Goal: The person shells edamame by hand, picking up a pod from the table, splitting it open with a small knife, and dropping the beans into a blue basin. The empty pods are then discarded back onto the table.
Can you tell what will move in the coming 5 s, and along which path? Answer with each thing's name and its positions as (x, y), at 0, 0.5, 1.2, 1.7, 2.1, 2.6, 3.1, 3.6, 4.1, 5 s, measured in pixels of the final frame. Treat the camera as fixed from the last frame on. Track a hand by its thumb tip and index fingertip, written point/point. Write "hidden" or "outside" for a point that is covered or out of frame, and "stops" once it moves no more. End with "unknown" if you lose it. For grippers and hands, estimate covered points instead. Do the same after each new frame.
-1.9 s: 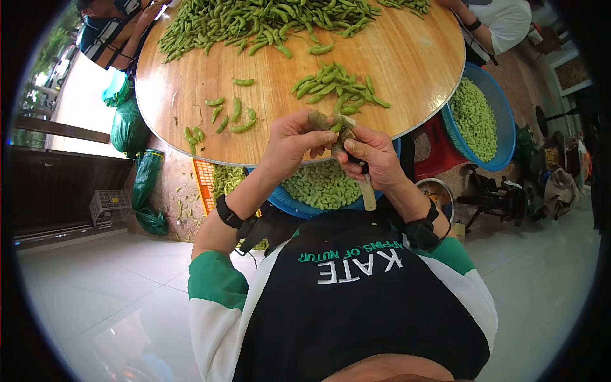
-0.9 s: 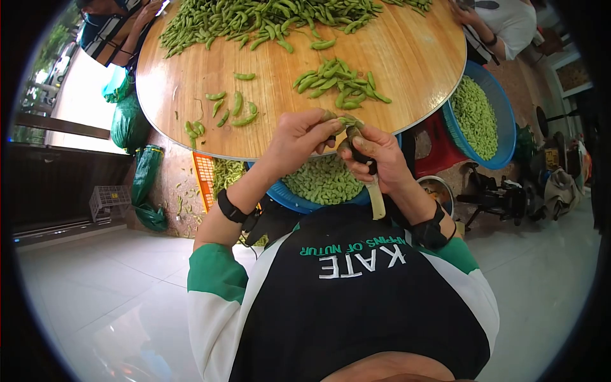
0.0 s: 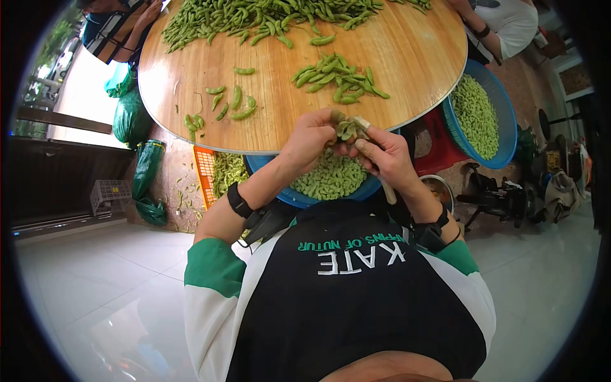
small knife with cream handle: (385, 183) (370, 190) (371, 161) (368, 168) (365, 170) (370, 174) (364, 181) (363, 178) (362, 173) (360, 164)
green edamame pod: (346, 130) (328, 138) (279, 105) (249, 86) stops
green edamame pod: hidden hidden (295, 42) (338, 102) (337, 104) (341, 112) (337, 112) (337, 119) (309, 143) (241, 129)
left hand: (335, 135)/(349, 127) (315, 135)/(314, 124) (290, 45)/(291, 43) (326, 110)/(323, 118) (325, 113)/(326, 117) (326, 112)/(339, 112) (327, 125)/(325, 119) (328, 128)/(323, 130) (293, 150)/(294, 148) (319, 107)/(320, 110)
right hand: (359, 144)/(350, 139) (340, 153)/(328, 140) (354, 120)/(343, 107) (356, 116)/(339, 105) (353, 123)/(336, 106) (357, 125)/(340, 113) (350, 124)/(335, 116) (339, 128)/(338, 117) (332, 149)/(332, 138) (344, 111)/(329, 98)

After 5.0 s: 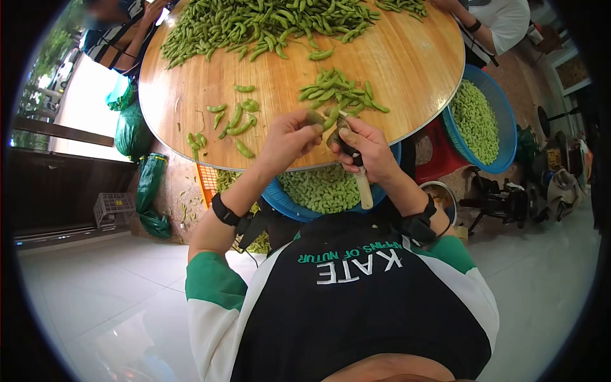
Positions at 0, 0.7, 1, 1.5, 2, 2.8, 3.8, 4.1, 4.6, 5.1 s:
small knife with cream handle: (362, 181) (357, 186) (367, 189) (362, 195) (368, 189) hidden (359, 181) (357, 184) (355, 185) (362, 190)
green edamame pod: (331, 118) (331, 124) (336, 131) (333, 127) (338, 135) hidden (241, 138) stops
green edamame pod: hidden hidden hidden hidden hidden hidden (334, 112) (328, 119) (326, 124) (334, 125)
left hand: (320, 127)/(321, 129) (319, 129)/(321, 127) (322, 135)/(329, 132) (323, 139)/(320, 134) (330, 148)/(325, 147) (281, 103)/(284, 92) (325, 126)/(321, 120) (323, 127)/(322, 120) (321, 133)/(321, 130) (324, 136)/(325, 133)
right hand: (345, 130)/(330, 117) (342, 138)/(329, 126) (352, 140)/(335, 132) (347, 135)/(333, 128) (341, 144)/(343, 131) (337, 173)/(332, 167) (347, 129)/(334, 123) (341, 134)/(326, 125) (336, 140)/(323, 128) (345, 135)/(330, 127)

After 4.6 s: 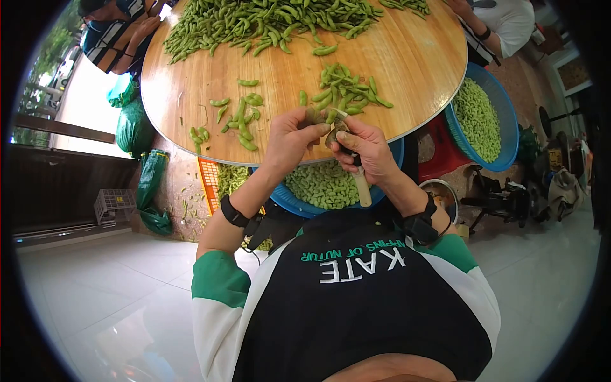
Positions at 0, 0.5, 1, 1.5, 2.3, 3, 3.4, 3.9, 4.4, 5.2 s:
small knife with cream handle: (360, 179) (367, 183) (366, 180) (367, 180) (368, 179) (369, 181) (369, 187) (365, 184) (374, 181) (378, 179)
green edamame pod: (330, 117) (338, 119) (337, 127) (323, 146) (255, 122) stops
green edamame pod: (303, 98) (303, 98) (303, 98) (303, 98) (343, 119) (339, 124) (340, 122) (342, 128) (343, 139) (284, 134)
left hand: (325, 126)/(325, 124) (329, 130)/(329, 127) (329, 133)/(331, 130) (310, 156)/(311, 152) (332, 128)/(335, 123) (328, 131)/(333, 123) (332, 134)/(330, 121) (336, 137)/(339, 137) (337, 147)/(337, 151) (275, 121)/(285, 105)
right hand: (341, 134)/(328, 121) (350, 128)/(335, 120) (349, 140)/(336, 131) (346, 154)/(345, 139) (356, 130)/(341, 122) (352, 136)/(336, 125) (353, 132)/(340, 125) (348, 142)/(338, 132) (349, 152)/(343, 128) (345, 173)/(344, 169)

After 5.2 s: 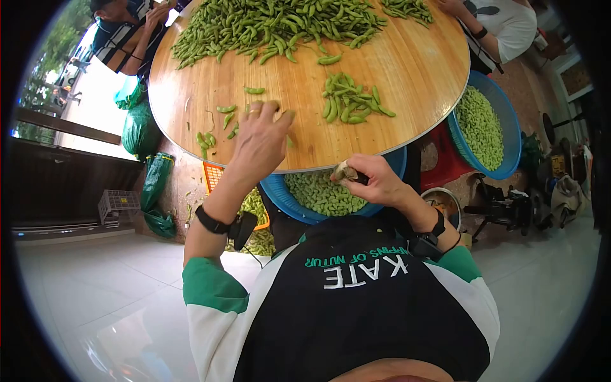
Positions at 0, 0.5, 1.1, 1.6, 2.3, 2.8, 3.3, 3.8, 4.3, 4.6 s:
green edamame pod: (288, 141) (282, 142) (273, 143) stops
green edamame pod: hidden (330, 99) (349, 121) (348, 131) (344, 135) (341, 155) hidden hidden hidden hidden
left hand: (280, 128)/(289, 113) (326, 106)/(330, 97) (341, 129)/(339, 134) (332, 132)/(345, 130) (336, 141)/(338, 140) (340, 163)/(333, 163) (302, 108)/(308, 102) (295, 117)/(300, 108) (319, 100)/(316, 93) (320, 109)/(322, 102)
right hand: (347, 180)/(346, 177) (364, 152)/(351, 133) (362, 138)/(347, 122) (363, 143)/(348, 131) (347, 151)/(341, 136) (353, 155)/(353, 141) (356, 171)/(352, 165) (353, 163)/(348, 154) (356, 158)/(353, 151) (364, 151)/(358, 145)

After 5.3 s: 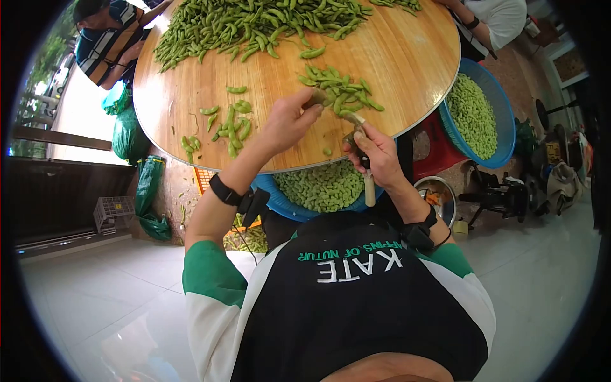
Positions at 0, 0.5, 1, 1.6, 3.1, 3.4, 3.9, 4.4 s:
small knife with cream handle: (368, 179) (361, 189) (361, 194) (359, 197) hidden hidden hidden (357, 178)
green edamame pod: (326, 99) (331, 128) (322, 138) (324, 132) (288, 135) (265, 139) stops
left hand: (320, 111)/(320, 106) (323, 130)/(326, 135) (316, 133)/(323, 132) (326, 138)/(321, 134) (285, 130)/(292, 121) (267, 104)/(271, 95) (294, 96)/(289, 88) (318, 123)/(318, 119)
right hand: (359, 133)/(345, 123) (350, 143)/(332, 127) (349, 140)/(330, 128) (348, 137)/(330, 128) (338, 153)/(336, 141) (331, 169)/(329, 159) (344, 151)/(340, 136) (341, 131)/(327, 118)

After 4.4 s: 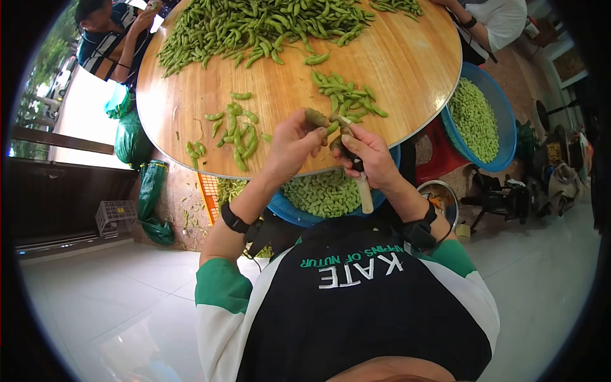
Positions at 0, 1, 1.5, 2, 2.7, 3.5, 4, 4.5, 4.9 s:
green edamame pod: (331, 128) (336, 132) (342, 149) (345, 157) (267, 127) stops
green edamame pod: hidden hidden hidden hidden hidden (336, 130) (331, 135) (333, 149) (341, 147)
left hand: (324, 130)/(324, 125) (326, 137)/(327, 137) (333, 143)/(337, 150) (338, 156)/(333, 165) (333, 105)/(323, 99) (329, 136)/(331, 133) (324, 140)/(327, 140) (322, 140)/(323, 143) (331, 142)/(329, 147)
right hand: (347, 138)/(333, 124) (347, 149)/(333, 129) (344, 167)/(341, 144) (353, 161)/(349, 147) (354, 178)/(350, 163) (350, 148)/(337, 134) (344, 149)/(328, 139) (340, 164)/(329, 143) (346, 158)/(347, 136)

